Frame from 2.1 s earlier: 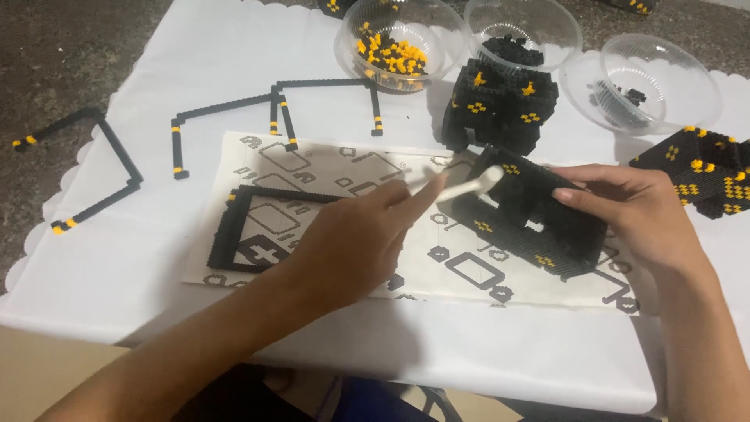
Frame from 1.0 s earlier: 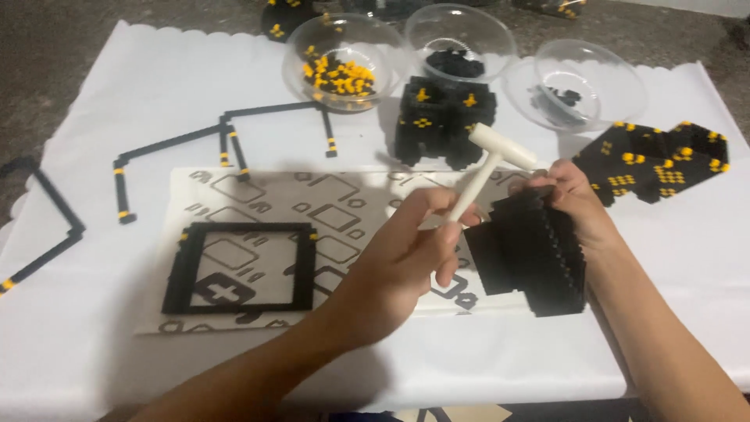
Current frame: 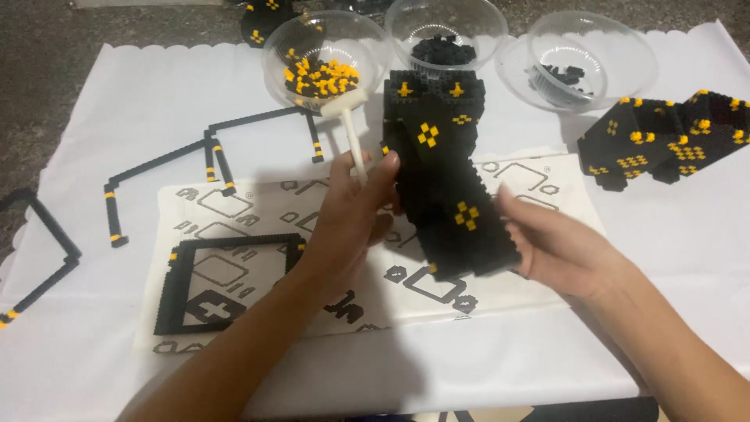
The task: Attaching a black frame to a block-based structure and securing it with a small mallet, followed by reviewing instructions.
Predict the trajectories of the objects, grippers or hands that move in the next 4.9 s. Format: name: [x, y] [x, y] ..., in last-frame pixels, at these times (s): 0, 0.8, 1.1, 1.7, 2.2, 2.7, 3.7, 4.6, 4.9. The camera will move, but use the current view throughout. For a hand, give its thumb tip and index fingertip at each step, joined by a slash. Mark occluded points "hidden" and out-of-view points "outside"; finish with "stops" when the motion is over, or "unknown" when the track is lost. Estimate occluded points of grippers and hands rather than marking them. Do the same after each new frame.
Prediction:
small white mallet: [350, 129] [367, 126] [369, 132] [371, 136] [404, 202] [430, 200] [445, 242] [418, 232] [417, 231]
black block box with yellow flowers: [450, 199] [466, 170] [461, 184] [464, 211] [495, 183] [492, 189] [478, 197] [484, 195] [484, 195]
left hand: [393, 161]/[382, 164] [417, 189]/[376, 187] [414, 187]/[405, 177] [399, 173]/[375, 185] [437, 238]/[411, 172] [445, 222]/[428, 183] [441, 214]/[394, 230] [429, 224]/[411, 190] [429, 217]/[426, 180]
right hand: [499, 196]/[469, 207] [549, 191]/[474, 170] [501, 216]/[471, 180] [478, 258]/[470, 240] [489, 220]/[460, 194] [479, 234]/[456, 198] [466, 244]/[464, 248] [480, 232]/[496, 251] [479, 232]/[489, 254]

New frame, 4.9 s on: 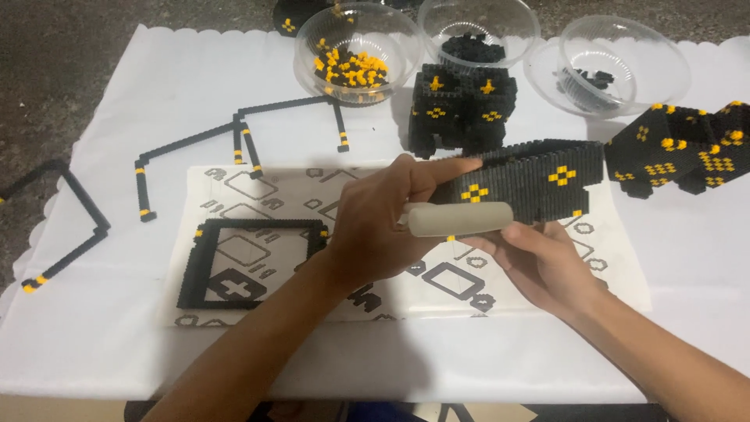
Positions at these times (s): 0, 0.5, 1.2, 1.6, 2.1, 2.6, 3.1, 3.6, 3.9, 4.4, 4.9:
small white mallet: [448, 219] [443, 195] [450, 191] [457, 201] [468, 212] [470, 234] [460, 237] [446, 186] [438, 183] [387, 154] [404, 134]
black block box with yellow flowers: [516, 188] [525, 185] [523, 182] [517, 182] [516, 181] [520, 191] [529, 191] [478, 182] [469, 202] [431, 215] [419, 198]
left hand: [459, 206]/[462, 168] [468, 207]/[469, 159] [463, 204]/[467, 160] [452, 197]/[442, 184] [443, 211]/[425, 204] [469, 210]/[436, 215] [472, 204]/[447, 205] [438, 210]/[414, 186] [412, 206]/[401, 190] [412, 214]/[371, 201] [411, 202]/[406, 194]
right hand: [505, 226]/[514, 248] [498, 224]/[476, 204] [498, 221]/[472, 204] [497, 221]/[472, 203] [493, 227]/[484, 198] [480, 237]/[498, 227] [486, 237]/[504, 186] [538, 218]/[522, 153] [563, 182]/[500, 169] [504, 214]/[485, 190] [515, 165]/[463, 182]

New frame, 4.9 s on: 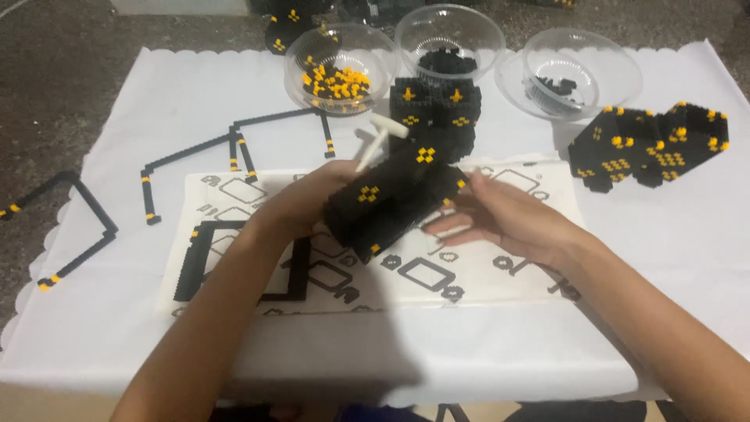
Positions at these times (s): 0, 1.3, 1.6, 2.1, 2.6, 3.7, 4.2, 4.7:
small white mallet: [379, 140] [184, 186] [164, 223] [221, 218] [183, 214] [192, 201] [152, 189] [145, 195]
black block box with yellow flowers: [394, 197] [424, 202] [427, 194] [428, 187] [433, 184] [439, 171] [440, 175] [431, 173]
black rectangular block frame: [244, 261] [244, 261] [244, 261] [244, 261] [244, 261] [175, 259] [147, 248] [139, 249]
left hand: [385, 199]/[384, 194] [173, 198]/[164, 217] [145, 253]/[143, 221] [208, 264]/[204, 219] [135, 239]/[156, 216] [205, 297]/[176, 206] [186, 287]/[160, 204] [208, 288]/[200, 196]
right hand: [467, 162]/[434, 181] [467, 222]/[447, 177] [468, 216]/[458, 169] [470, 208]/[456, 167] [472, 203]/[457, 167] [479, 188]/[460, 166] [481, 188]/[462, 168] [468, 192]/[449, 167]

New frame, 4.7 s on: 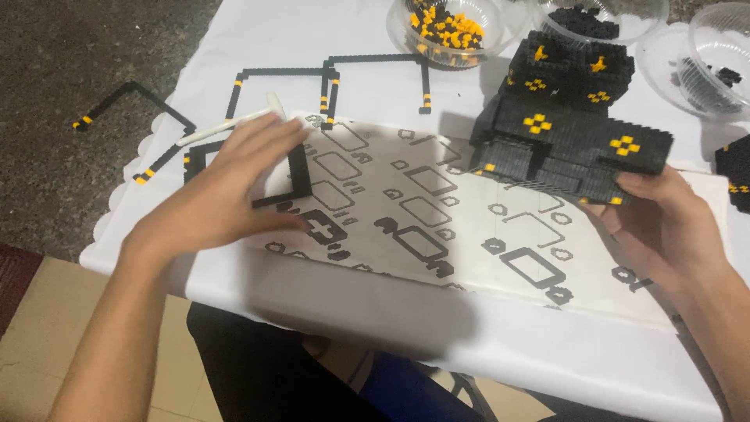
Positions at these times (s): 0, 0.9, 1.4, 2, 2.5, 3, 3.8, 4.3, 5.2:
black block box with yellow flowers: [570, 149] [559, 130] [545, 128] [538, 119] [502, 107] [560, 159] [532, 176] [457, 99] outside
left hand: [309, 229]/[313, 131] [498, 175]/[501, 96] [484, 114]/[480, 130] [489, 176]/[497, 102] [495, 146]/[486, 65] [517, 199]/[557, 173] [475, 200]/[500, 154] [408, 121]/[413, 81] [289, 30]/outside
right hand: [618, 179]/[594, 145] [634, 163]/[584, 128] [627, 172]/[585, 148] [614, 170]/[558, 168] [621, 170]/[575, 135] [633, 210]/[593, 120] [585, 198]/[584, 132] [573, 183]/[573, 142] [551, 214]/[570, 157]

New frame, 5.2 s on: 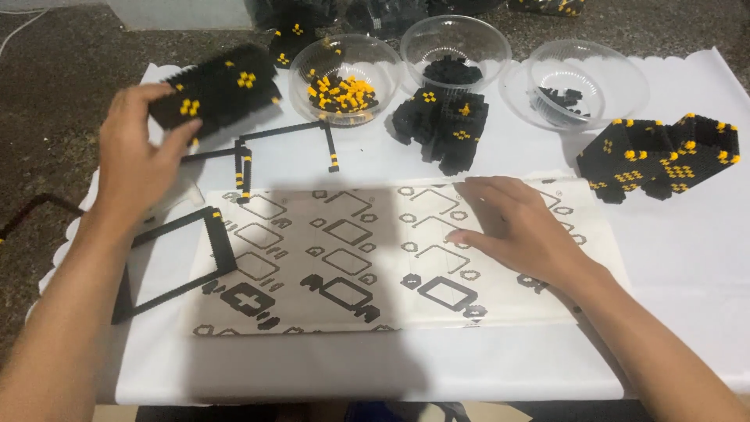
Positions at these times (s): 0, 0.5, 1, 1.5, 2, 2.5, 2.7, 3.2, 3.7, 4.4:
black block box with yellow flowers: [217, 91] [200, 94] [206, 99] stops
small black and yellow block leg: [420, 117] [420, 117] [438, 110] [445, 118] [448, 119] [462, 108] [464, 106] [475, 105] stops
small black and yellow block leg: [462, 131] [462, 131] [483, 124] [519, 109] [517, 109] [520, 107] stops
folded paper instruction sheet: [401, 258] [401, 258] [401, 258] [401, 258] [401, 258] [401, 258] [401, 258] [401, 258] [416, 287] [408, 286]
left hand: [192, 125]/[170, 94] [199, 138]/[176, 107] [418, 112]/[417, 84] [423, 141]/[419, 94] [436, 153]/[418, 109] [455, 135]/[426, 99] [456, 132]/[428, 98] [413, 246]/[422, 193] [385, 349]/[382, 265] [227, 237]/[222, 200]
right hand: [454, 240]/[460, 188] [465, 178]/[505, 136] [466, 140]/[495, 111] [497, 120]/[527, 92] [490, 129]/[515, 101] [488, 133]/[507, 107] [488, 131]/[505, 105] [528, 196]/[542, 158] [577, 288]/[587, 224] [564, 216]/[562, 197]

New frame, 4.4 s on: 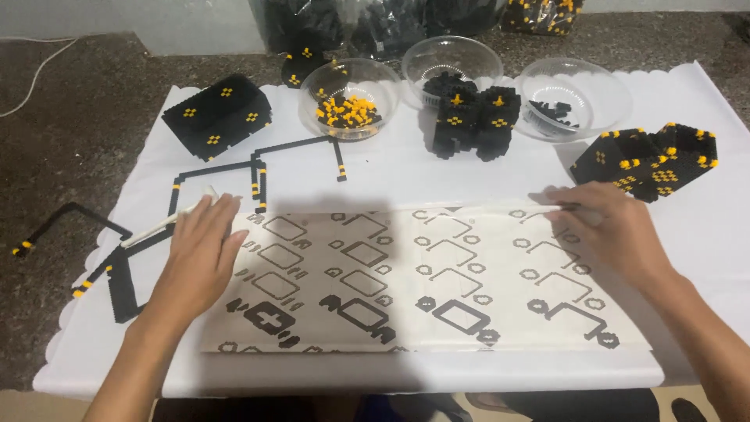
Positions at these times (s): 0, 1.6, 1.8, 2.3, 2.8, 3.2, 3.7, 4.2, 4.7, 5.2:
folded paper instruction sheet: [404, 279] [410, 303] [415, 283] [417, 274] [430, 272] [450, 269] [411, 252] [418, 244] stops
left hand: [241, 234]/[237, 202] [235, 257]/[215, 270] [266, 241]/[214, 193] [334, 350]/[338, 313] [346, 350]/[356, 302] [292, 248]/[322, 226] [320, 153]/[325, 126] [327, 149]/[329, 129] [321, 148]/[322, 141] [321, 144]/[320, 141]
right hand: [552, 216]/[550, 197] [697, 344]/outside [627, 341]/[663, 284] [605, 349]/[607, 311] [626, 334]/[638, 302] outside/[748, 263] [616, 262]/[621, 232] [613, 297]/[608, 261] [611, 296]/[612, 259] [621, 285]/[618, 261]

